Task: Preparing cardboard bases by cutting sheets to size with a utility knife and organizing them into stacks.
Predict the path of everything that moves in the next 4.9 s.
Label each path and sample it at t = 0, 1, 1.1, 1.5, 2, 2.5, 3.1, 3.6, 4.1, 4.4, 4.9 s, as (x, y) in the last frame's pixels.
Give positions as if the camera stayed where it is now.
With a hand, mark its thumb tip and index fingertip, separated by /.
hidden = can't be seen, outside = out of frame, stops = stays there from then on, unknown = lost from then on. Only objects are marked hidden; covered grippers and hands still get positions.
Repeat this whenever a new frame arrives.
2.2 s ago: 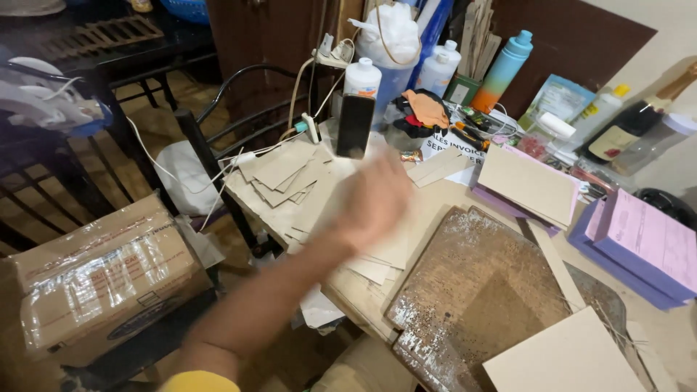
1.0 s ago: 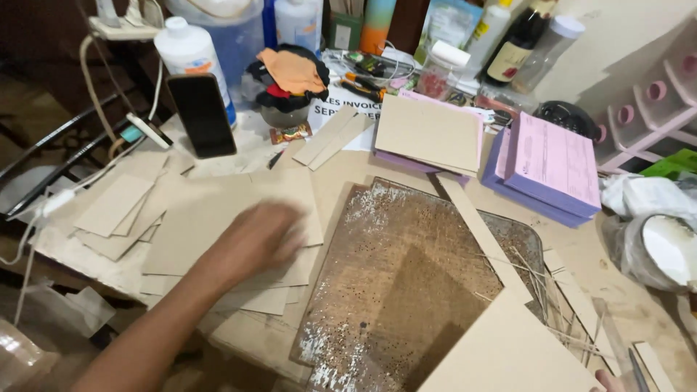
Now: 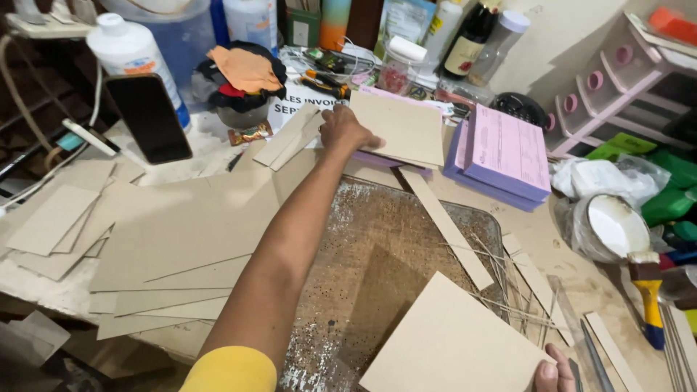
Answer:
tan cardboard sheet: (457, 343) (455, 349) (454, 349) (455, 348) (452, 349) (453, 352) (411, 356) (403, 357) (409, 350) (384, 334) (377, 340)
tan cardboard sheet: (397, 128) (410, 127) (411, 127) (396, 132) (396, 131) (406, 108) (412, 341) (406, 347) (411, 341) (384, 332) (376, 338)
left hand: (383, 143)/(337, 109) (361, 125)/(367, 129) (365, 125)/(372, 132) (339, 148)/(358, 135) (346, 131)/(344, 147) (396, 82)/(380, 84) (346, 326)/(327, 258) (341, 351)/(320, 274) (357, 359)/(326, 298) (344, 332)/(306, 266) (338, 332)/(317, 282)
right hand: (547, 366)/(545, 349) (546, 367)/(545, 351) (545, 366)/(544, 350) (545, 365)/(545, 350) (546, 367)/(545, 351) (548, 369)/(535, 367) (512, 362)/(537, 335) (458, 371)/(456, 362) (448, 360)/(457, 360) (428, 364)/(432, 353) (436, 372)/(477, 350)

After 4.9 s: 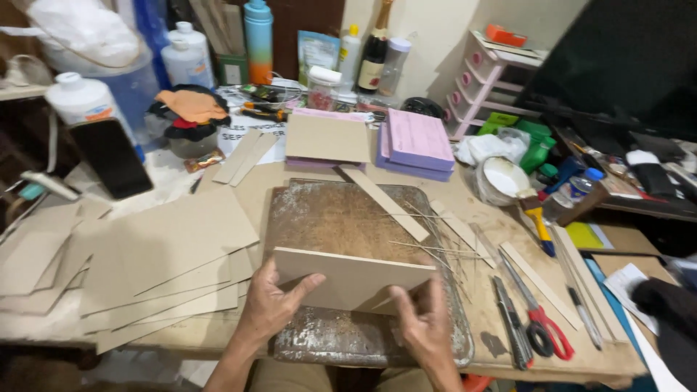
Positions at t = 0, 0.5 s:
left hand: (320, 278)/(295, 255) (305, 250)/(294, 255)
right hand: (398, 290)/(423, 268) (422, 284)/(422, 266)

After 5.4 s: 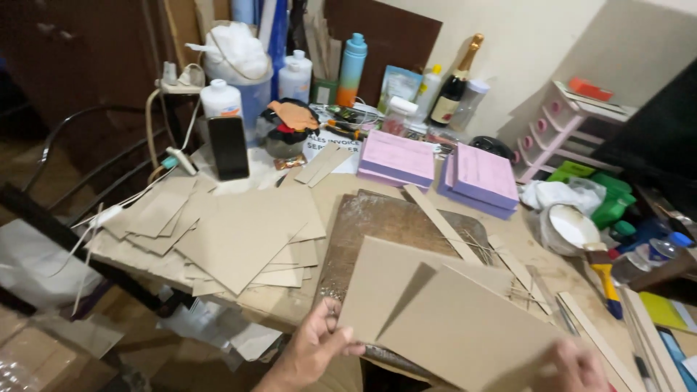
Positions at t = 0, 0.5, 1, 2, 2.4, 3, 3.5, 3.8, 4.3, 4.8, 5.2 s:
tan cardboard sheet: (397, 278) (396, 281) (399, 287) (419, 284) (413, 265) (403, 261) (405, 269) (409, 274) stops
tan cardboard sheet: (474, 332) (448, 330) (450, 333) (427, 288) (413, 269) (403, 264) (405, 272) (409, 277) stops
left hand: (352, 329)/(351, 319) (367, 327)/(371, 298) (367, 324)/(364, 295) (352, 263)/(345, 228) (373, 253)/(366, 223) (376, 253)/(369, 233) (373, 257)/(351, 235) (366, 242)/(363, 245) (359, 236)/(368, 253) (348, 236)/(361, 253) (362, 252)/(353, 232)
right hand: (585, 369)/(581, 370) (535, 319)/(531, 320) (532, 322)/(533, 322) (498, 282)/(497, 268) (459, 278)/(470, 256) (433, 277)/(434, 278) (436, 286)/(444, 302) (436, 295)/(440, 294) (487, 286)/(459, 279) (483, 280)/(458, 278) (487, 278)/(458, 275)

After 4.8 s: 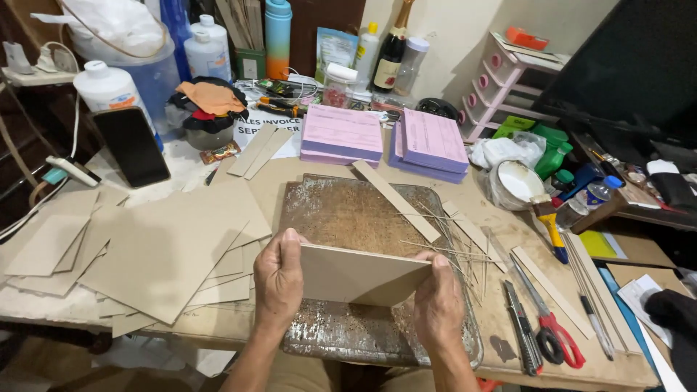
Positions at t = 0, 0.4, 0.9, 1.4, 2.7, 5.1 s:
tan cardboard sheet: (362, 274) (363, 270) (364, 269) (366, 312) (358, 288) (263, 267)
tan cardboard sheet: (362, 278) (363, 274) (364, 273) (367, 314) (358, 292) (263, 267)
left hand: (289, 239)/(308, 253) (309, 253)/(295, 232) (312, 247)/(297, 229) (313, 272)/(300, 246) (320, 278)/(297, 240) (202, 276)/(168, 245)
right hand: (442, 260)/(416, 261) (445, 257)/(417, 257) (415, 265)/(410, 275) (426, 298)/(423, 277) (404, 295)/(421, 310) unknown

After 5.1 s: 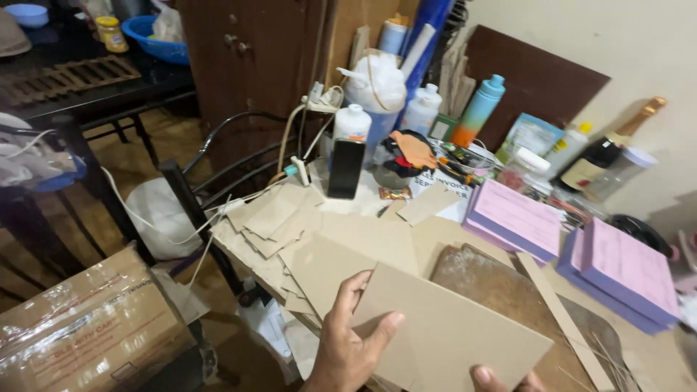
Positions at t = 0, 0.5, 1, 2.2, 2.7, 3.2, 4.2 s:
tan cardboard sheet: (449, 335) outside outside outside outside (476, 358) (484, 359)
tan cardboard sheet: (449, 335) outside outside outside outside (476, 358) (484, 359)
left hand: (398, 315)/(372, 272) (433, 364)/(414, 307) (436, 380)/(411, 319) outside/(527, 370) outside/(519, 372) (501, 323)/(501, 308) (511, 337)/(508, 312)

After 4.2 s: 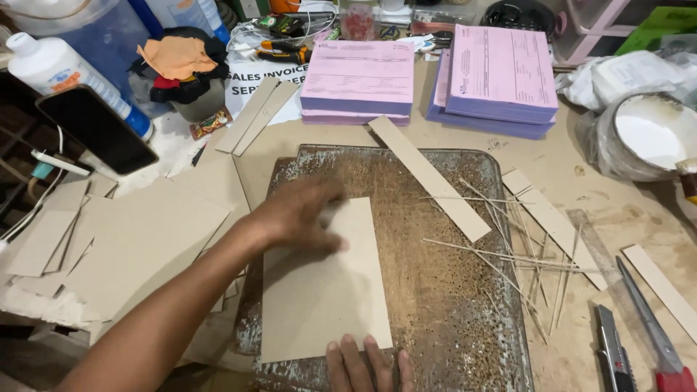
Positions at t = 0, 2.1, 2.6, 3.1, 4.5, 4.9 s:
tan cardboard sheet: (323, 283) hidden hidden (270, 368) hidden hidden
tan cardboard sheet: (323, 283) (15, 136) (79, 252) (80, 235) (71, 323) (57, 347)
large tan cardboard sheet: (147, 245) (147, 245) (147, 245) (147, 245) (151, 247) (141, 258)
left hand: (344, 243)/(340, 213) outside (34, 287)/(49, 281) (45, 277)/(42, 264) outside outside/(7, 372)

